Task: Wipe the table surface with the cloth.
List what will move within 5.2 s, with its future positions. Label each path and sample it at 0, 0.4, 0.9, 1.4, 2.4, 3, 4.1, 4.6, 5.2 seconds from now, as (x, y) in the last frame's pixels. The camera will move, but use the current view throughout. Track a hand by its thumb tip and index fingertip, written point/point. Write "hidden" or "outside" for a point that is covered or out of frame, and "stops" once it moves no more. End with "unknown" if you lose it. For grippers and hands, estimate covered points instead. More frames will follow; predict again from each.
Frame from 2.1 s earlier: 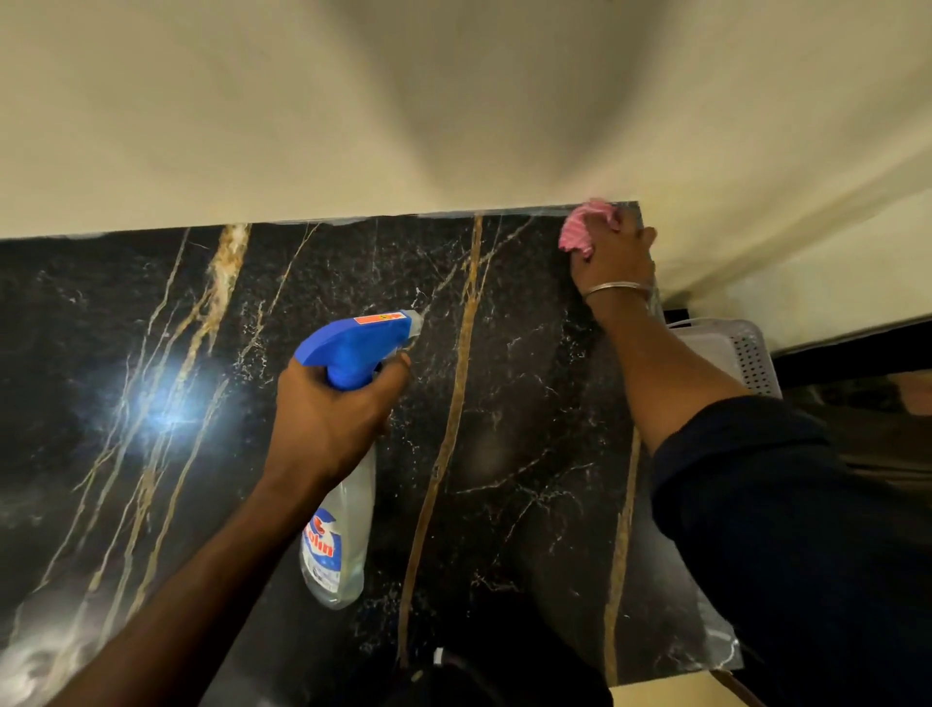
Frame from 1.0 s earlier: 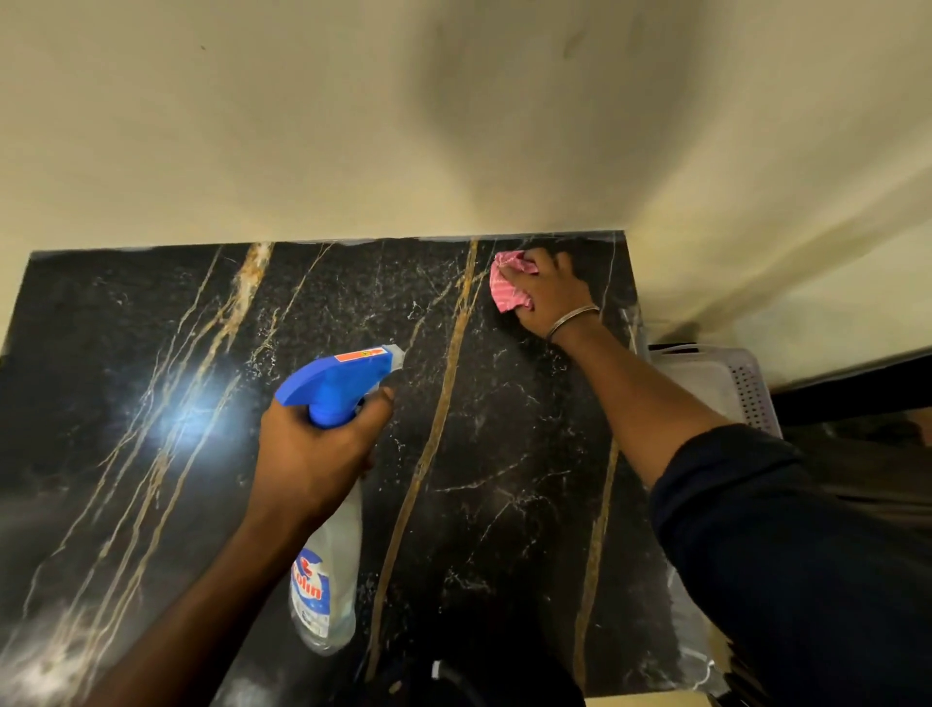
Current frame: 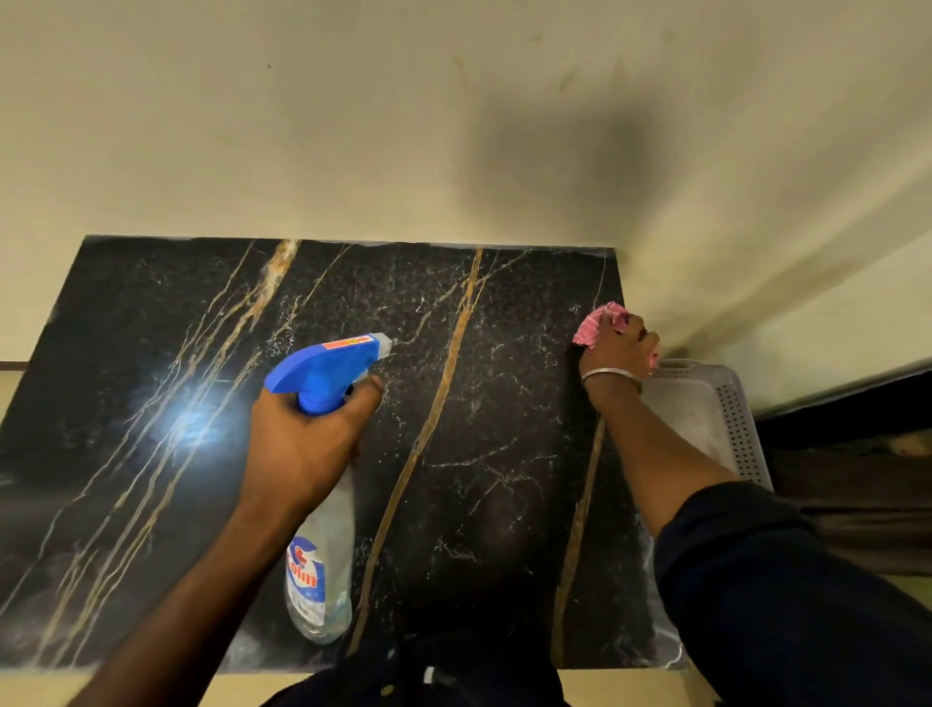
clear spray bottle with blue trigger head: (322, 488) (332, 508) (346, 552) (359, 582) (368, 628) (394, 597) (426, 585) (387, 615) (388, 627)
pink checked cloth: (607, 331) (567, 371) (529, 403) (598, 419) (619, 481) (607, 516) (620, 629) (617, 576) (604, 511)
left hand: (370, 377)/(355, 411) (379, 393)/(364, 423) (399, 428)/(383, 463) (414, 459)/(393, 501) (439, 503)/(421, 536) (462, 489)/(448, 514) (490, 483)/(476, 488) (471, 512)/(462, 526) (489, 545)/(467, 521)
right hand: (588, 359)/(609, 319) (574, 406)/(561, 358) (531, 440)/(518, 393) (588, 454)/(594, 405) (614, 525)/(616, 471) (603, 558)/(605, 504) (607, 669)/(616, 598) (623, 562)/(621, 540) (626, 510)/(605, 482)

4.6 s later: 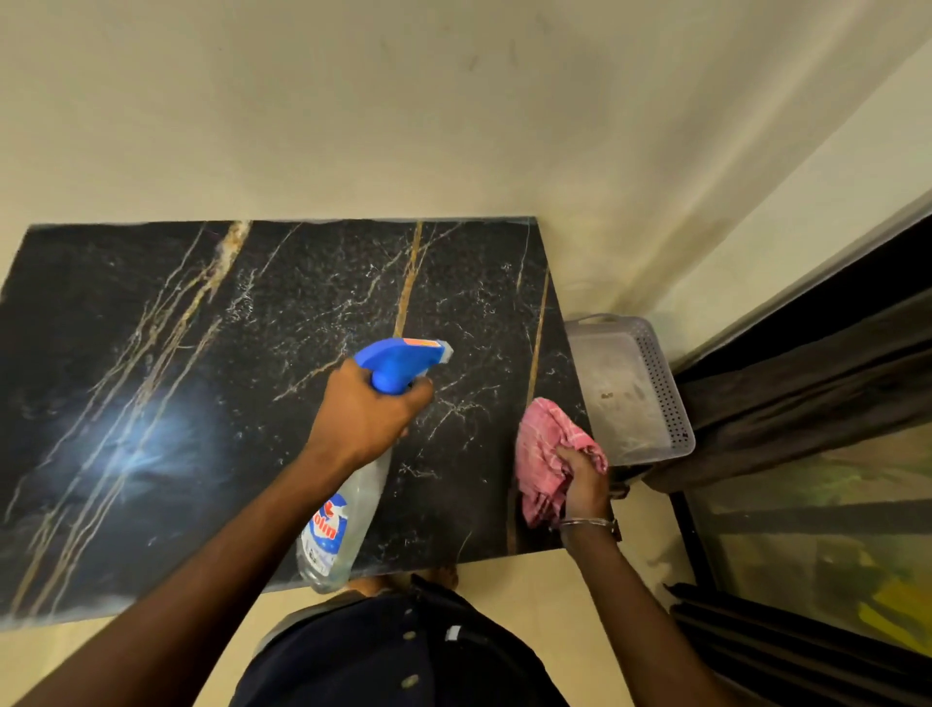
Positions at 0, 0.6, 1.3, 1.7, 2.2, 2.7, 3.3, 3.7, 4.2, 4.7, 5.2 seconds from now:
clear spray bottle with blue trigger head: (360, 464) (361, 472) (399, 447) (406, 433) (406, 404) (394, 362) (397, 330) (406, 322) (408, 348) (405, 354) (407, 340)
pink checked cloth: (552, 459) (535, 402) (582, 478) (570, 517) (596, 483) (570, 413) (529, 265) (520, 230) (556, 367) (591, 507) (549, 336)
left hand: (421, 382)/(414, 389) (436, 396)/(419, 395) (466, 375)/(447, 380) (463, 357)/(451, 361) (454, 336)/(434, 354) (430, 297)/(415, 322) (416, 271)/(411, 275) (426, 265)/(429, 261) (435, 275)/(425, 286) (434, 283)/(423, 291) (431, 268)/(422, 283)
right hand: (556, 446)/(553, 432) (550, 395)/(535, 382) (578, 501)/(578, 460) (524, 553)/(537, 503) (573, 502)/(583, 470) (554, 433)/(557, 404) (523, 284)/(522, 265) (517, 248)/(513, 228) (549, 392)/(550, 357) (570, 535)/(573, 495) (533, 360)/(533, 330)

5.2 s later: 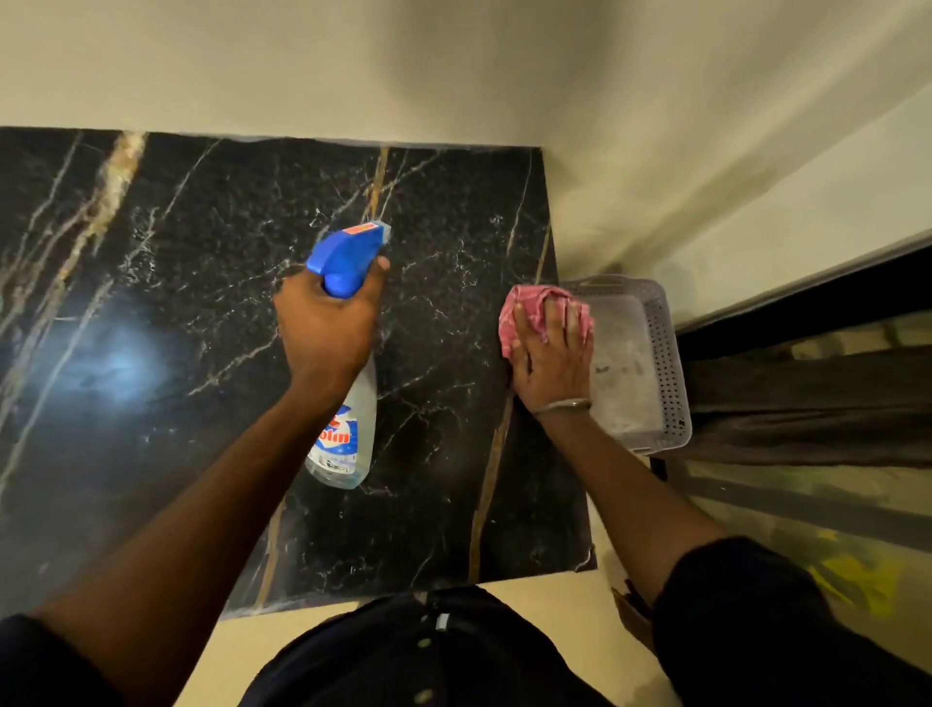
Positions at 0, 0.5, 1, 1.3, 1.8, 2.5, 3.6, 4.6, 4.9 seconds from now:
clear spray bottle with blue trigger head: (344, 357) (337, 328) (212, 300) outside outside outside (44, 329) outside outside
pink checked cloth: (543, 321) (527, 170) (462, 177) (298, 173) (19, 160) outside (509, 177) outside outside
left hand: (379, 254)/(368, 270) (369, 229)/(364, 236) (251, 200)/(241, 210) (5, 190)/(8, 205) outside outside (74, 223)/(82, 232) outside outside
right hand: (520, 350)/(524, 310) (506, 190)/(510, 157) (420, 194)/(441, 148) (254, 186)/(275, 140) outside outside (480, 183)/(509, 153) outside outside

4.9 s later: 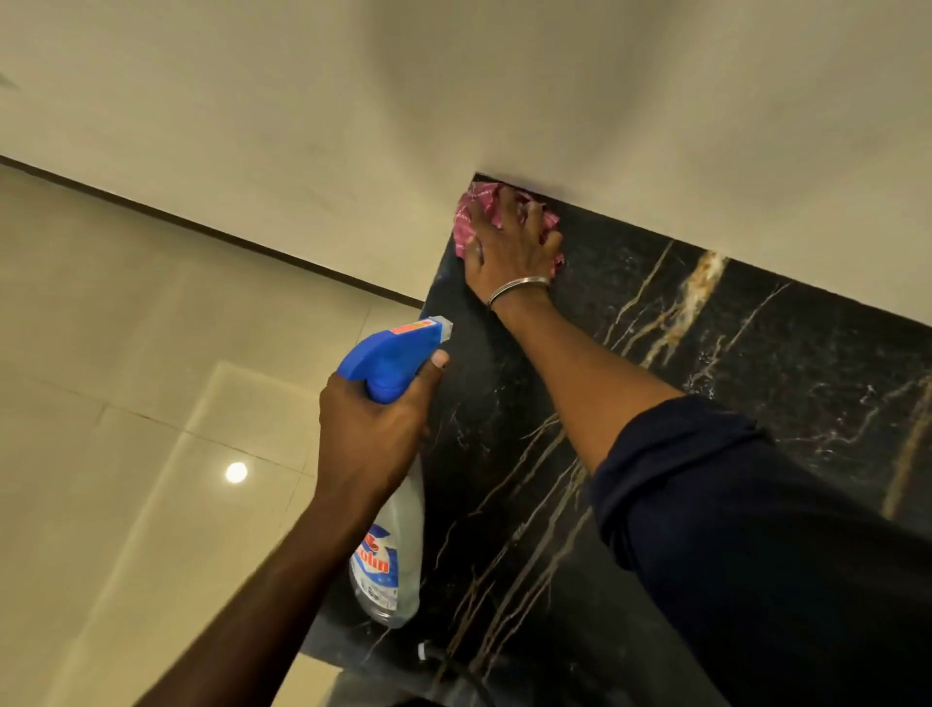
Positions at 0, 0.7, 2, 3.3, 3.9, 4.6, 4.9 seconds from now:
clear spray bottle with blue trigger head: (387, 471) (282, 585) outside outside outside outside outside
pink checked cloth: (502, 226) (382, 526) (355, 594) (371, 522) (430, 647) outside outside
left hand: (432, 348)/(417, 358) (314, 446)/(299, 450) (254, 594)/(242, 567) (188, 600)/(192, 562) outside/(325, 682) outside outside
right hand: (476, 248)/(479, 207) (319, 597)/(333, 517) (317, 664)/(310, 597) (328, 552)/(349, 495) (393, 682)/(415, 618) outside outside

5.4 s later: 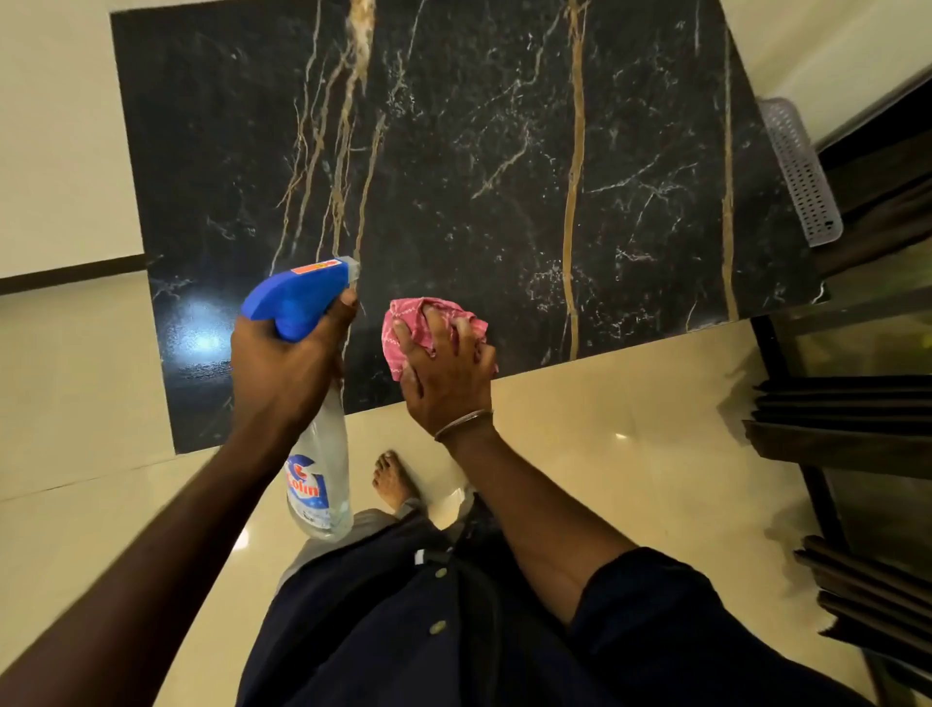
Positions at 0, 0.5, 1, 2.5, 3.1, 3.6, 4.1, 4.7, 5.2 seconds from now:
clear spray bottle with blue trigger head: (309, 401) (438, 334) (572, 253) (174, 160) (229, 158) (213, 203) (276, 187) (455, 116) (486, 140)
pink checked cloth: (433, 337) (657, 283) (797, 241) (262, 184) (548, 85) (414, 229) (443, 197) (620, 100) (617, 108)
left hand: (343, 289)/(329, 297) (472, 232)/(448, 247) (610, 155)/(576, 177) (177, 55)/(172, 72) (234, 47)/(236, 82) (214, 86)/(218, 119) (267, 65)/(265, 100) outside/(449, 17) (501, 12)/(477, 39)
right hand: (410, 368)/(409, 328) (634, 306)/(640, 270) (778, 259)/(793, 231) (244, 238)/(225, 202) (531, 118)/(539, 84) (393, 265)/(391, 219) (436, 229)/(425, 198) (592, 132)/(600, 93) (606, 139)/(606, 100)

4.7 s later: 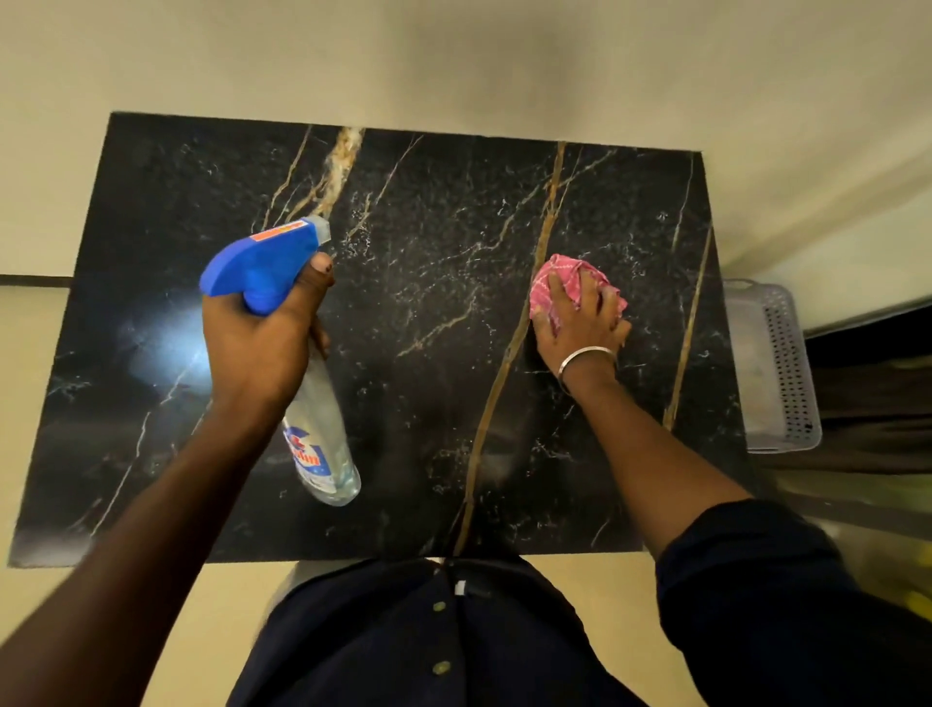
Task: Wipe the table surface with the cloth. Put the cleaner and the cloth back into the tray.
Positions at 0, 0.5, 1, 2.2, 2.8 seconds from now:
clear spray bottle with blue trigger head: (296, 364) (342, 378) (308, 391) outside (847, 319)
pink checked cloth: (574, 292) (569, 298) (526, 371) (822, 337) (770, 386)
left hand: (318, 256)/(312, 268) (372, 268)/(359, 275) (350, 286)/(339, 292) outside (878, 308)/(871, 307)
right hand: (538, 316)/(557, 277) (552, 326)/(560, 287) (540, 350)/(535, 346) (832, 325)/(836, 315) (783, 381)/(777, 378)

